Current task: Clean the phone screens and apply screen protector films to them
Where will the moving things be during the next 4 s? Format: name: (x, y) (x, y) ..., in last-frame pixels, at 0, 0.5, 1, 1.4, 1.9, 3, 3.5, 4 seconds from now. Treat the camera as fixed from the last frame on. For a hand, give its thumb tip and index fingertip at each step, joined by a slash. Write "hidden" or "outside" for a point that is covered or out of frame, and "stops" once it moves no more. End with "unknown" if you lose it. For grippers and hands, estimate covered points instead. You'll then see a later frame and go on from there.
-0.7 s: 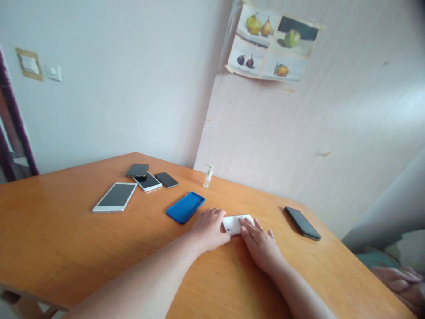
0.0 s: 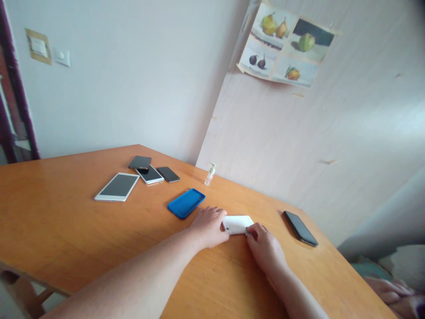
small grey cleaning wipe: (248, 232) (250, 232) (243, 234) (238, 229) (248, 231) (243, 222) (240, 222) (244, 221)
left hand: (227, 233)/(227, 220) (228, 233)/(227, 221) (241, 238)/(246, 226) (240, 232)/(235, 232) (232, 233)/(228, 226) (231, 237)/(228, 226) stops
right hand: (250, 235)/(247, 235) (253, 234)/(251, 234) (248, 232)/(247, 230) (243, 229)/(239, 231) (251, 226)/(250, 225) (246, 231)/(240, 228) (241, 230)/(235, 227) (250, 223)/(247, 215)

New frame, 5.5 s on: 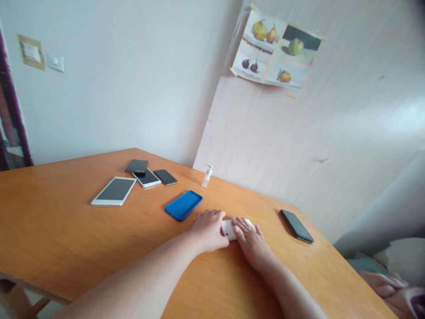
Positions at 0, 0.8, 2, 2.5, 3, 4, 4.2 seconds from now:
left hand: (227, 237)/(224, 223) (228, 236)/(223, 209) (228, 239)/(225, 226) stops
right hand: (236, 230)/(232, 221) (228, 229)/(223, 220) (240, 243)/(232, 229) (246, 237)/(241, 236) (253, 237)/(249, 235) (248, 233)/(242, 232) (245, 233)/(239, 232)

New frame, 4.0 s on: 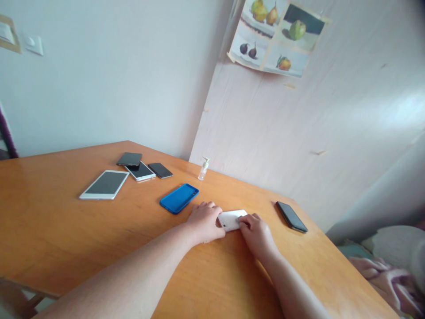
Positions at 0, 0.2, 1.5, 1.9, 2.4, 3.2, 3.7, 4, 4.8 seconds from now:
white smartphone: (233, 220) (233, 220) (230, 218) (223, 220) (226, 222) (232, 240) (228, 228) (228, 227) (225, 224)
small grey cleaning wipe: (239, 221) (238, 218) (246, 221) (229, 239) (238, 238) (242, 248) (237, 225) (236, 223) (232, 216)
left hand: (224, 231)/(222, 218) (225, 231)/(221, 219) (217, 219)/(217, 211) (232, 224)/(217, 204) (228, 244)/(223, 205) (226, 267)/(230, 218) (215, 240)/(227, 221) (232, 254)/(224, 223) (222, 248)/(221, 221)
right hand: (244, 224)/(238, 224) (241, 224)/(235, 224) (249, 223)/(244, 222) (235, 243)/(230, 242) (239, 234)/(235, 230) (241, 246)/(236, 244) (239, 226)/(237, 225) (239, 225)/(234, 225) (230, 233)/(229, 218)

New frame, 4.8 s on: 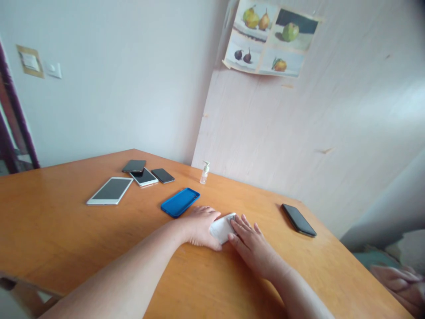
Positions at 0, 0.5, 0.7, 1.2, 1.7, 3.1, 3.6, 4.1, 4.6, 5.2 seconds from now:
small grey cleaning wipe: (232, 220) hidden hidden hidden hidden hidden hidden (240, 226) (247, 231) (245, 233)
left hand: (221, 253)/(221, 225) (219, 246)/(223, 218) (219, 244)/(223, 212) (219, 245)/(221, 202) (218, 246)/(220, 204) (219, 246)/(221, 205) (220, 247)/(221, 205) (220, 246)/(222, 208) (219, 245)/(223, 210) (219, 245)/(224, 213)
right hand: (230, 237)/(229, 221) (230, 233)/(228, 220) (227, 236)/(226, 220) (227, 231)/(225, 217) (232, 228)/(233, 216) (234, 224)/(234, 213) (241, 228)/(241, 217) (244, 229)/(237, 228) (250, 227)/(247, 228) (247, 228)/(246, 231)

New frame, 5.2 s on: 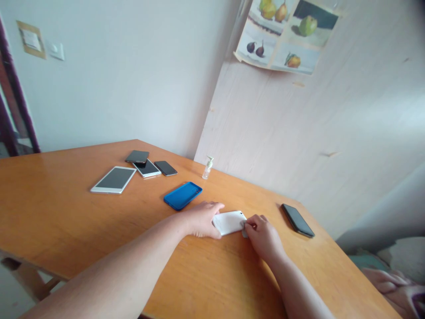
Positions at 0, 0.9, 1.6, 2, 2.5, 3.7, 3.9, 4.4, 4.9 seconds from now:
small grey cleaning wipe: (245, 229) (233, 227) (242, 222) (232, 220) hidden hidden hidden (244, 228) (244, 232)
left hand: (220, 239)/(226, 209) (221, 239)/(226, 213) (222, 240)/(226, 215) (222, 238)/(226, 218) (222, 237)/(227, 216) (222, 239)/(228, 214) (222, 235)/(228, 215) (223, 239)/(227, 216) (222, 239)/(227, 222)
right hand: (248, 224)/(246, 228) (237, 226)/(234, 228) (247, 222)/(242, 222) (237, 224)/(231, 223) (232, 226)/(227, 215) (235, 226)/(231, 216) (226, 231)/(219, 219) (248, 226)/(240, 224) (248, 233)/(249, 238)

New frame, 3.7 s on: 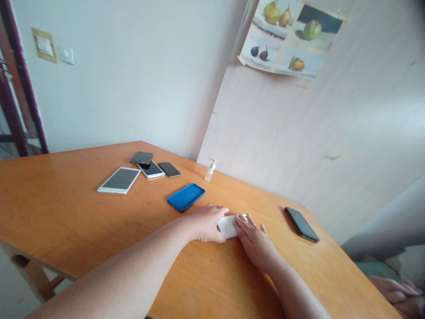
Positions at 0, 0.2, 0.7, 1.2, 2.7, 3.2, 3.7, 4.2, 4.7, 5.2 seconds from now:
white smartphone: (233, 226) (235, 225) (234, 225) (236, 225) (240, 224) (240, 225) (240, 225) (241, 226) (229, 208) (224, 204)
small grey cleaning wipe: hidden hidden (247, 231) (247, 235) (225, 227) (255, 224) stops
left hand: (225, 241)/(231, 217) (225, 238)/(231, 217) (226, 242)/(230, 218) (225, 241)/(230, 224) (224, 234)/(234, 218) (226, 240)/(233, 220) (227, 237)/(229, 227) (224, 236)/(233, 224) (220, 220)/(222, 208) (203, 198)/(202, 195)
right hand: (239, 229)/(234, 218) (230, 234)/(222, 221) (252, 229)/(243, 227) (251, 236)/(252, 242) (232, 226)/(229, 226) (260, 225)/(257, 229) (259, 225)/(257, 231) (261, 224)/(259, 229) (260, 222)/(258, 226) (259, 221)/(257, 226)

